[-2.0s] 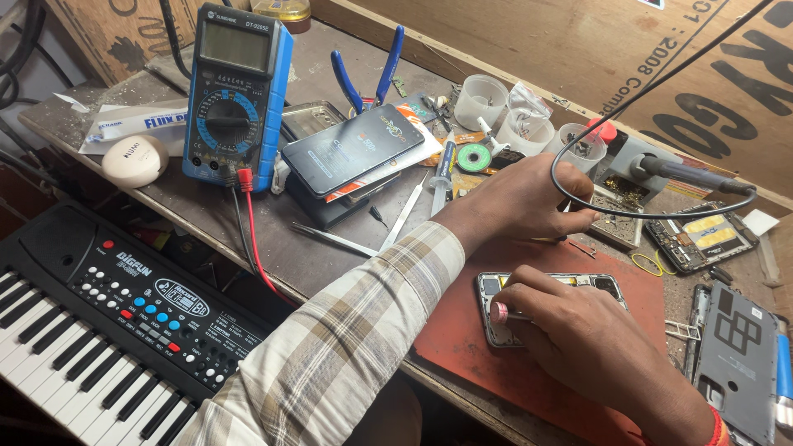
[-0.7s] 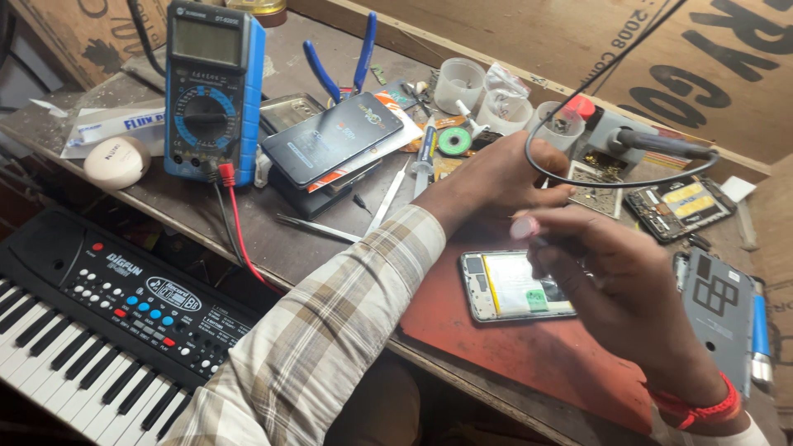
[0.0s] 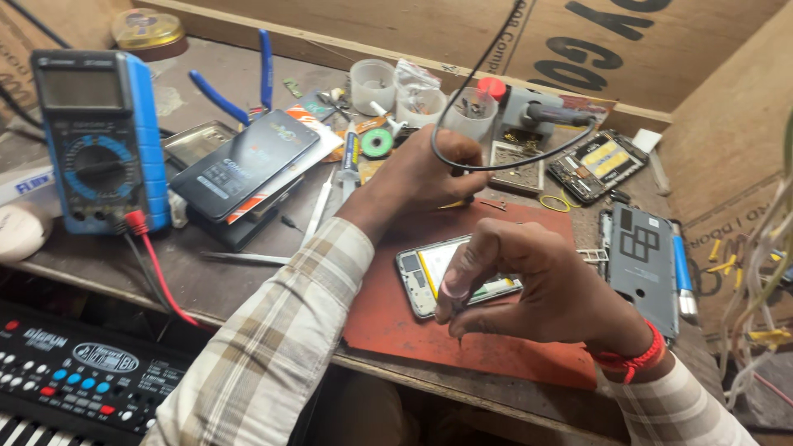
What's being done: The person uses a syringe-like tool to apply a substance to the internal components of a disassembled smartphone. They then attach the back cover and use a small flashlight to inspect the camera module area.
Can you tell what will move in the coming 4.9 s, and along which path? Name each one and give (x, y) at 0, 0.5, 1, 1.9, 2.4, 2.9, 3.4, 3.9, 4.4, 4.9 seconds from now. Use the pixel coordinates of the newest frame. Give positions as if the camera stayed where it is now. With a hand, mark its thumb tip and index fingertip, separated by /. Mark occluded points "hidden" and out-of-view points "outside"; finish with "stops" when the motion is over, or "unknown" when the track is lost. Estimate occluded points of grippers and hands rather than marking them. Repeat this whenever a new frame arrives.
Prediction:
precision screwdriver with pink cap: (454, 305) (473, 237) (447, 249) (426, 269) (427, 261) (438, 257) (440, 253) (434, 257) stops
right hand: (457, 329)/(461, 285) (472, 246)/(503, 185) (448, 261)/(475, 205) (433, 284)/(453, 235) (439, 278)/(457, 230) (440, 279)/(464, 231) (433, 280)/(459, 226) (428, 284)/(445, 229) (423, 287)/(443, 226) (423, 289)/(443, 231)

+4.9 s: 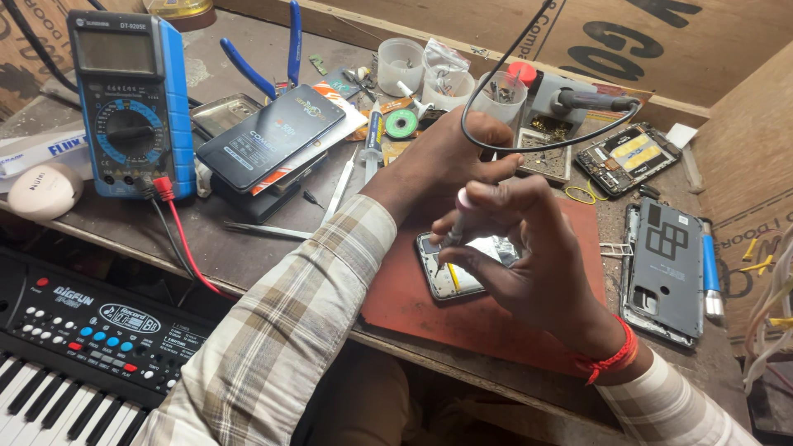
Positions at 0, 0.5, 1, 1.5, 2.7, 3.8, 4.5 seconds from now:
precision screwdriver with pink cap: (455, 228) (458, 230) (487, 196) (642, 220) (625, 238) (455, 282) (453, 289)
right hand: (446, 263)/(473, 205) (450, 257)/(474, 204) (493, 217)/(489, 192) (625, 225)/(626, 218) (612, 251)/(609, 238) (450, 294)/(449, 286) (452, 293)/(441, 287)

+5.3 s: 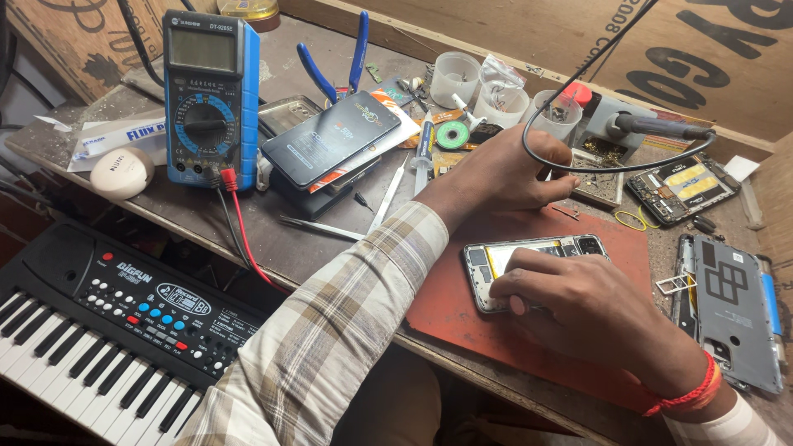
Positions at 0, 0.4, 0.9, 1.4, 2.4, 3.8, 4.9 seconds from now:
precision screwdriver with pink cap: (519, 305) (520, 313) (519, 314) (541, 280) (533, 273) stops
right hand: (511, 306)/(503, 299) (511, 314)/(499, 309) (514, 316)/(496, 307) (545, 292)/(517, 262) (552, 275)/(586, 228) (531, 290)/(574, 243) (529, 290)/(574, 237)

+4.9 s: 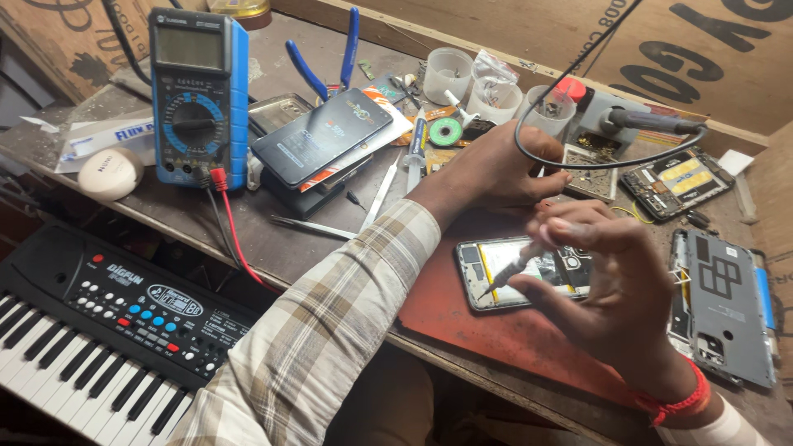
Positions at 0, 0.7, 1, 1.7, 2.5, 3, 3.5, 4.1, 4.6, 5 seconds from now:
precision screwdriver with pink cap: (515, 265) (518, 264) (515, 264) (512, 263) (514, 264) (514, 265) (514, 270) (518, 260) (522, 268) (536, 271)
right hand: (517, 286)/(559, 232) (512, 286)/(552, 230) (515, 288)/(556, 232) (516, 285)/(554, 232) (512, 282)/(548, 233) (510, 291)/(549, 241) (508, 299)/(540, 251) (510, 282)/(549, 232) (513, 282)/(555, 230) (530, 291)/(569, 242)

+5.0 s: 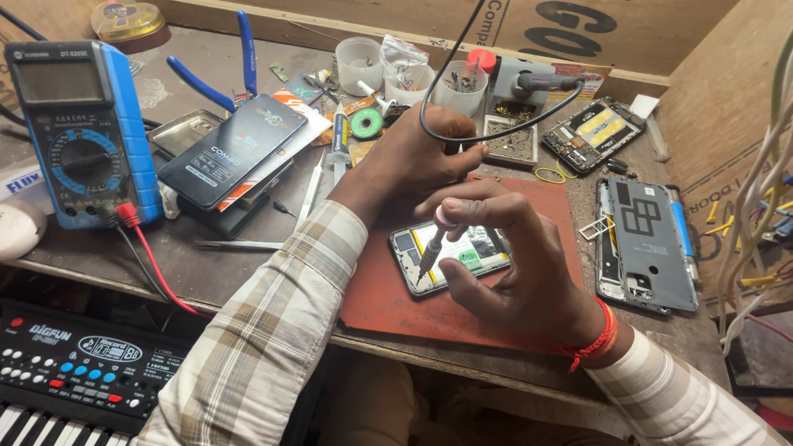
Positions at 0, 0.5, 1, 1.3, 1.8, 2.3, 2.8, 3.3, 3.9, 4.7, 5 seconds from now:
precision screwdriver with pink cap: (434, 245) (438, 242) (508, 204) (549, 273) (752, 367) (724, 352) (713, 344) (702, 343) (751, 351) (700, 427) (719, 435)
gray phone back cover: (650, 242) (650, 242) (650, 242) (650, 242) (650, 242) (656, 246) (656, 246) (651, 240) (669, 229) (610, 281) (602, 282)
left hand: (478, 151)/(466, 151) (482, 152)/(464, 151) (484, 151)/(468, 151) (488, 156)/(474, 157) (491, 162)/(478, 161) (490, 162)/(479, 163) (491, 160)/(477, 163) stops
right hand: (437, 264)/(453, 212) (427, 269)/(447, 209) (499, 205)/(522, 176) (521, 275)/(528, 264) (713, 340)/(724, 316) (712, 338)/(706, 315) (691, 329)/(691, 309) (685, 321)/(696, 315) (709, 298)/(740, 314) (647, 366)/(685, 377) (662, 378)/(693, 363)

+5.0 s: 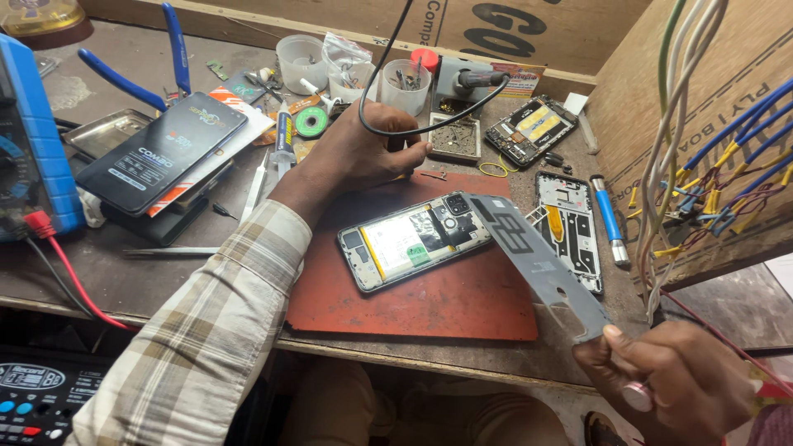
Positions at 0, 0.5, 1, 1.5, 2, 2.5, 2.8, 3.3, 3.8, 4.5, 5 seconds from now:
precision screwdriver with pink cap: (636, 394) (572, 208) (528, 195) (513, 202) (499, 205) (498, 211) (500, 216) (473, 255) hidden hidden hidden
gray phone back cover: (539, 265) (424, 212) (411, 226) (411, 224) (405, 229) (407, 232) (410, 233) (398, 233) (392, 238) (428, 224) (434, 221)
left hand: (423, 147)/(412, 149) (413, 141)/(401, 141) (419, 171)/(415, 163) (423, 205)/(421, 185) (414, 209)/(413, 189) (414, 213)/(409, 188) (411, 212)/(406, 196) (403, 214)/(406, 198) (407, 214)/(412, 196) (424, 209)/(423, 196) (425, 209)/(424, 196)
right hand: (588, 347)/(612, 330) (517, 205)/(517, 206) (489, 209)/(488, 205) (486, 217)/(488, 202) (475, 218)/(475, 197) (474, 216)/(480, 206) (479, 221)/(477, 207) (471, 251)/(446, 244) (433, 279)/(406, 280) (415, 288)/(392, 286) (410, 277)/(378, 262)

